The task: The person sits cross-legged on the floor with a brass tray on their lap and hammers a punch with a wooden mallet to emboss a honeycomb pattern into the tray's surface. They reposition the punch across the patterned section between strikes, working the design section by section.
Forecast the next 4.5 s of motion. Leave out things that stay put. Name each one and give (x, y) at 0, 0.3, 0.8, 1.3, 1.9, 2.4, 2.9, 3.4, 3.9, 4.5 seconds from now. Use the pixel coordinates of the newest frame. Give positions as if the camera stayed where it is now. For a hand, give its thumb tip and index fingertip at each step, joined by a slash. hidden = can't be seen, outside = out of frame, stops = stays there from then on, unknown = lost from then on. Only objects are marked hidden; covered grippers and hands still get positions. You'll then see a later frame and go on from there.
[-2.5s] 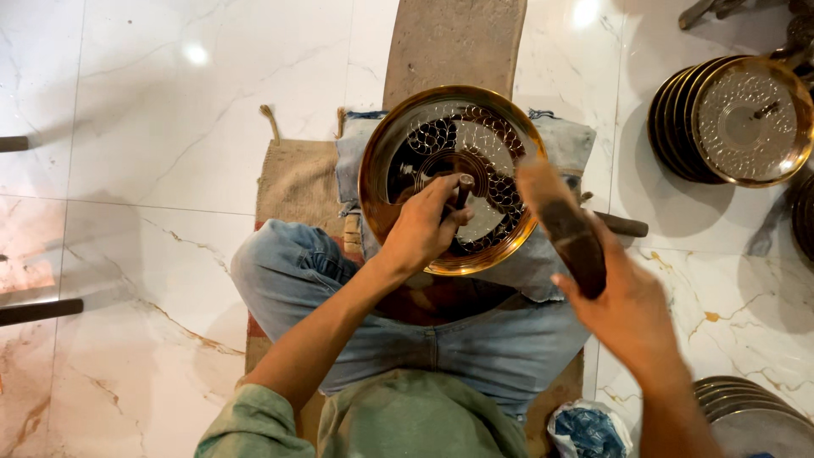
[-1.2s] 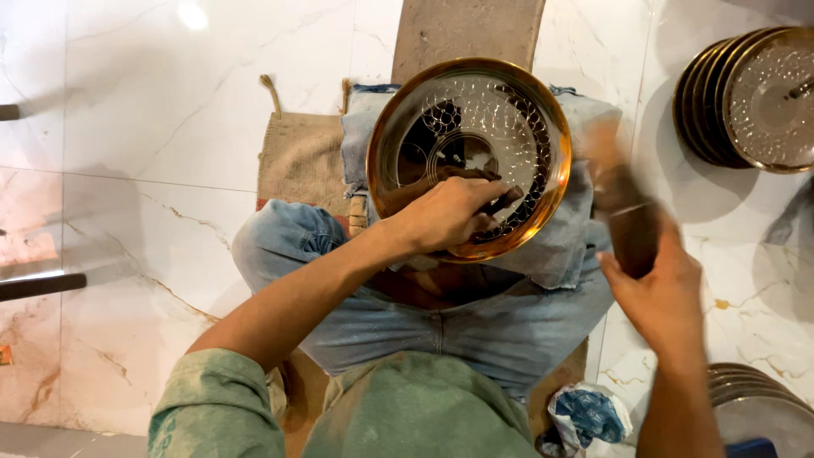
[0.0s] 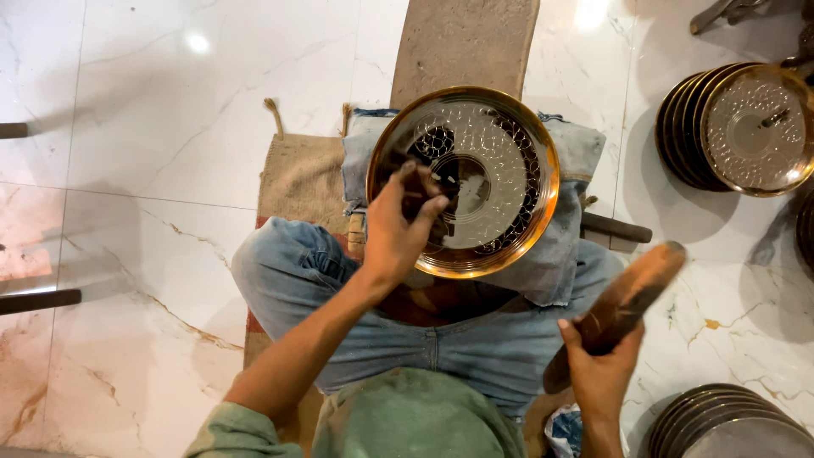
wooden mallet: (614, 314) (605, 307) (622, 265) (582, 289) (529, 163) (642, 202) (596, 266) (575, 260) (541, 152) (702, 184)
metal punch: (417, 184) (515, 193) (526, 208) (520, 224) (447, 191) (492, 188) (516, 215) (504, 214) (448, 201) (477, 194)
left hand: (447, 201)/(435, 172) (504, 217)/(527, 179) (504, 228)/(542, 204) (499, 236)/(535, 218) (464, 203)/(453, 186) (496, 208)/(505, 170) (497, 234)/(528, 210) (492, 230)/(520, 209) (463, 211)/(453, 189) (486, 216)/(488, 183)
right hand: (564, 324)/(614, 309) (562, 327)/(618, 300) (587, 296)/(645, 245) (561, 314)/(619, 282) (590, 235)/(551, 152) (576, 246)/(656, 196) (575, 301)/(626, 252) (577, 300)/(617, 246) (603, 233)/(544, 156) (611, 232)/(695, 172)

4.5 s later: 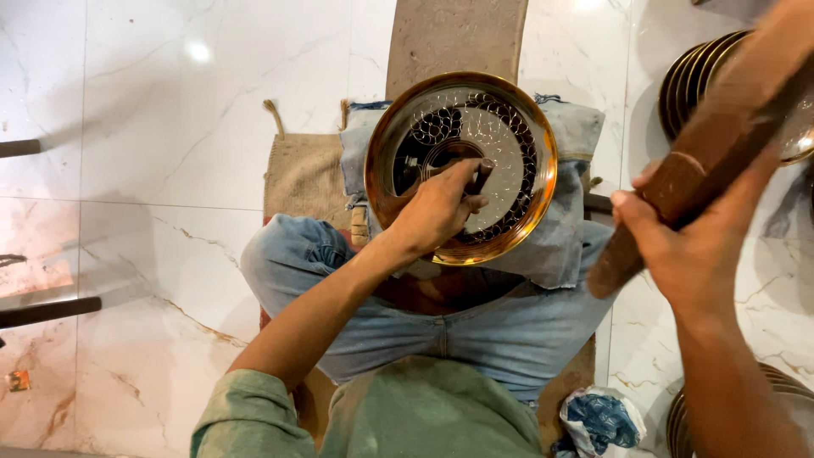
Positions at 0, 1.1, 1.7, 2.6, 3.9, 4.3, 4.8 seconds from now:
wooden mallet: (700, 153) (591, 208) (546, 180) (602, 283) (656, 184) (583, 254) (558, 316)
metal punch: (477, 179) (484, 191) (452, 188) (516, 229) (489, 194) (507, 219) (509, 245)
left hand: (487, 201)/(486, 168) (479, 211)/(495, 181) (469, 203)/(463, 179) (494, 245)/(530, 227) (486, 217)/(495, 184) (491, 235)/(517, 212) (486, 258)/(508, 245)
right hand: (610, 208)/(692, 140) (589, 247)/(623, 174) (576, 213)/(578, 148) (565, 306)/(611, 281) (595, 229)/(679, 171) (574, 299)/(613, 245) (543, 339)/(589, 310)

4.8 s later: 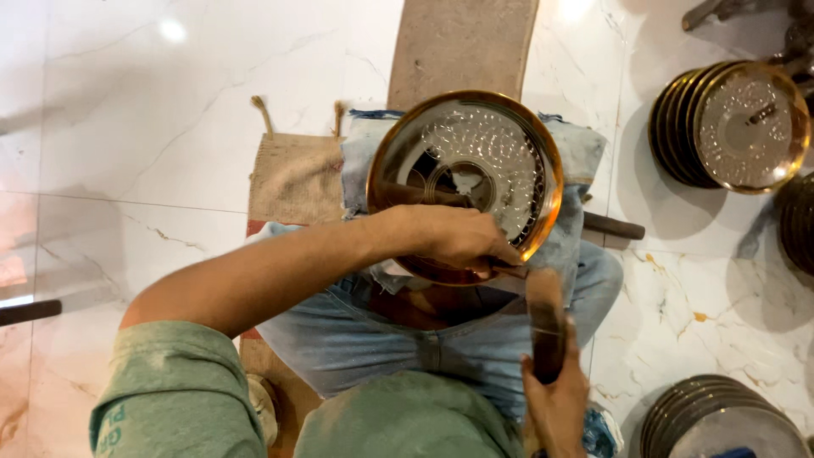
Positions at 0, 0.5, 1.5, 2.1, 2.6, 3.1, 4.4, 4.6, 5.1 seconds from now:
wooden mallet: (547, 333) (585, 196) (565, 336) (550, 322) (532, 197) (543, 204) (577, 303) (613, 271) (605, 267)
metal punch: (507, 266) (461, 212) (507, 272) (493, 259) (445, 211) (404, 201) (292, 254) (304, 216) (448, 205)
left hand: (484, 278)/(506, 266) (465, 235)/(466, 207) (484, 285)/(517, 274) (475, 274)/(505, 257) (452, 231)/(452, 204) (433, 195)/(419, 185) (322, 249)/(307, 235) (340, 216)/(325, 200) (465, 225)/(449, 192)
right hand: (532, 355)/(578, 329) (586, 265)/(577, 195) (533, 359)/(580, 325) (526, 346)/(579, 310) (553, 255)/(552, 172) (517, 248)/(576, 192) (539, 298)/(609, 254) (556, 263)/(621, 232) (562, 298)/(611, 253)

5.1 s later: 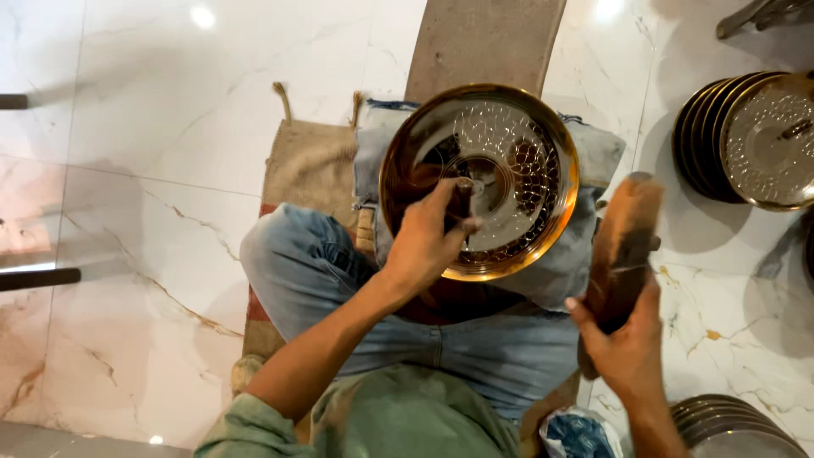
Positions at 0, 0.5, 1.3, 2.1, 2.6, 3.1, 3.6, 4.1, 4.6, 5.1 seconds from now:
wooden mallet: (618, 274) (681, 126) (659, 307) (593, 211) (507, 179) (594, 234) (570, 339) (654, 278) (549, 178) (542, 207)
metal punch: (460, 200) (466, 210) (517, 249) (474, 216) (438, 223) (493, 233) (515, 272) (504, 234) (448, 220) (459, 227)
left hand: (476, 220)/(463, 186) (474, 232)/(469, 194) (495, 265)/(526, 237) (464, 236)/(483, 199) (459, 235)/(442, 221) (484, 253)/(497, 225) (491, 279)/(518, 264) (482, 249)/(509, 217) (459, 239)/(450, 215) (464, 246)/(462, 221)
right hand: (571, 302)/(625, 259) (592, 206)/(649, 133) (585, 330)/(642, 295) (605, 269)/(618, 203) (565, 224)/(507, 144) (595, 278)/(615, 216) (556, 360)/(612, 335) (592, 295)/(670, 258) (588, 249)/(563, 169) (589, 258)/(576, 175)

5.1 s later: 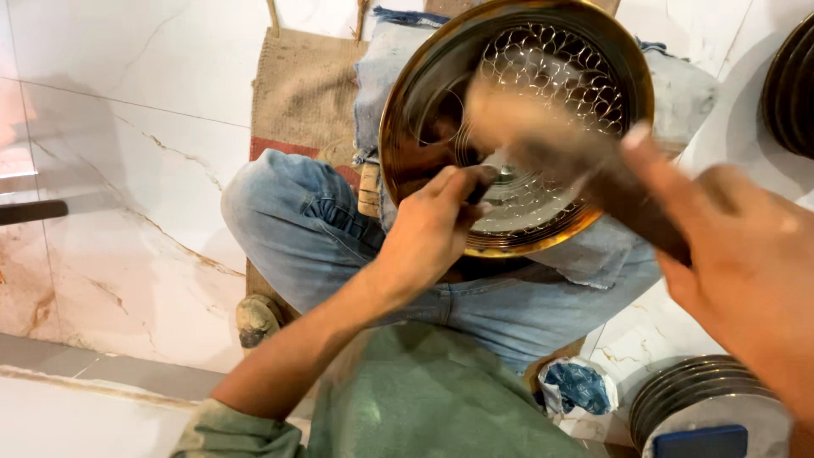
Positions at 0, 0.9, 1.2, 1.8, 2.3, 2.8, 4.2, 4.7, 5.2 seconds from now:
wooden mallet: (591, 172) (637, 199) (659, 217) (662, 140) (521, 181) (554, 161) (649, 305) (642, 167) (577, 123)
metal punch: (480, 186) (494, 186) (524, 185) (483, 183) (449, 211) (468, 190) (535, 179) (499, 189) (464, 190)
left hand: (484, 209)/(484, 178) (489, 212)/(508, 170) (507, 210)/(534, 160) (491, 206)/(488, 171) (475, 207)/(451, 178) (487, 202)/(472, 174) (526, 220)/(553, 179) (487, 211)/(504, 173) (487, 204)/(467, 180)
right hand: (641, 240)/(651, 134) (637, 273)/(670, 199) (628, 272)/(717, 208) (658, 242)/(674, 143) (659, 231)/(563, 150) (655, 220)/(611, 117) (589, 324)/(667, 295) (659, 241)/(684, 159) (631, 195)/(629, 91)

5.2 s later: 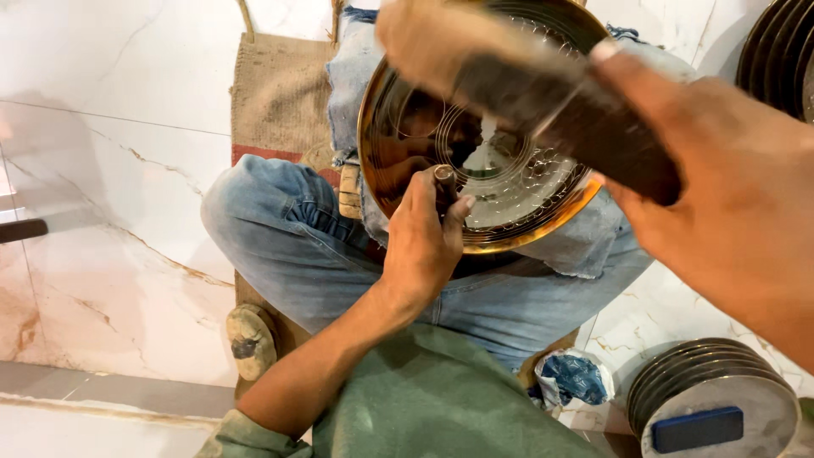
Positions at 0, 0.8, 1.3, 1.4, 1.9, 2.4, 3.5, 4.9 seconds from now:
wooden mallet: (547, 112) (691, 112) (588, 90) (661, 70) (603, 112) (557, 117) (622, 315) (577, 157)
metal punch: (444, 186) (483, 178) (456, 189) (454, 188) (466, 183) (460, 194) (235, 196) (380, 186)
left hand: (468, 199)/(447, 175) (485, 204)/(483, 171) (481, 202)/(459, 181) (481, 202)/(459, 182) (486, 200)/(474, 183) (488, 204)/(465, 189) (279, 192)/(258, 186) (410, 187)/(390, 177)
right hand: (605, 181)/(593, 77) (659, 216)/(692, 116) (625, 179)/(641, 55) (621, 180)/(643, 50) (659, 203)/(636, 102) (639, 206)/(614, 82) (554, 310)/(602, 286) (602, 184)/(540, 92)

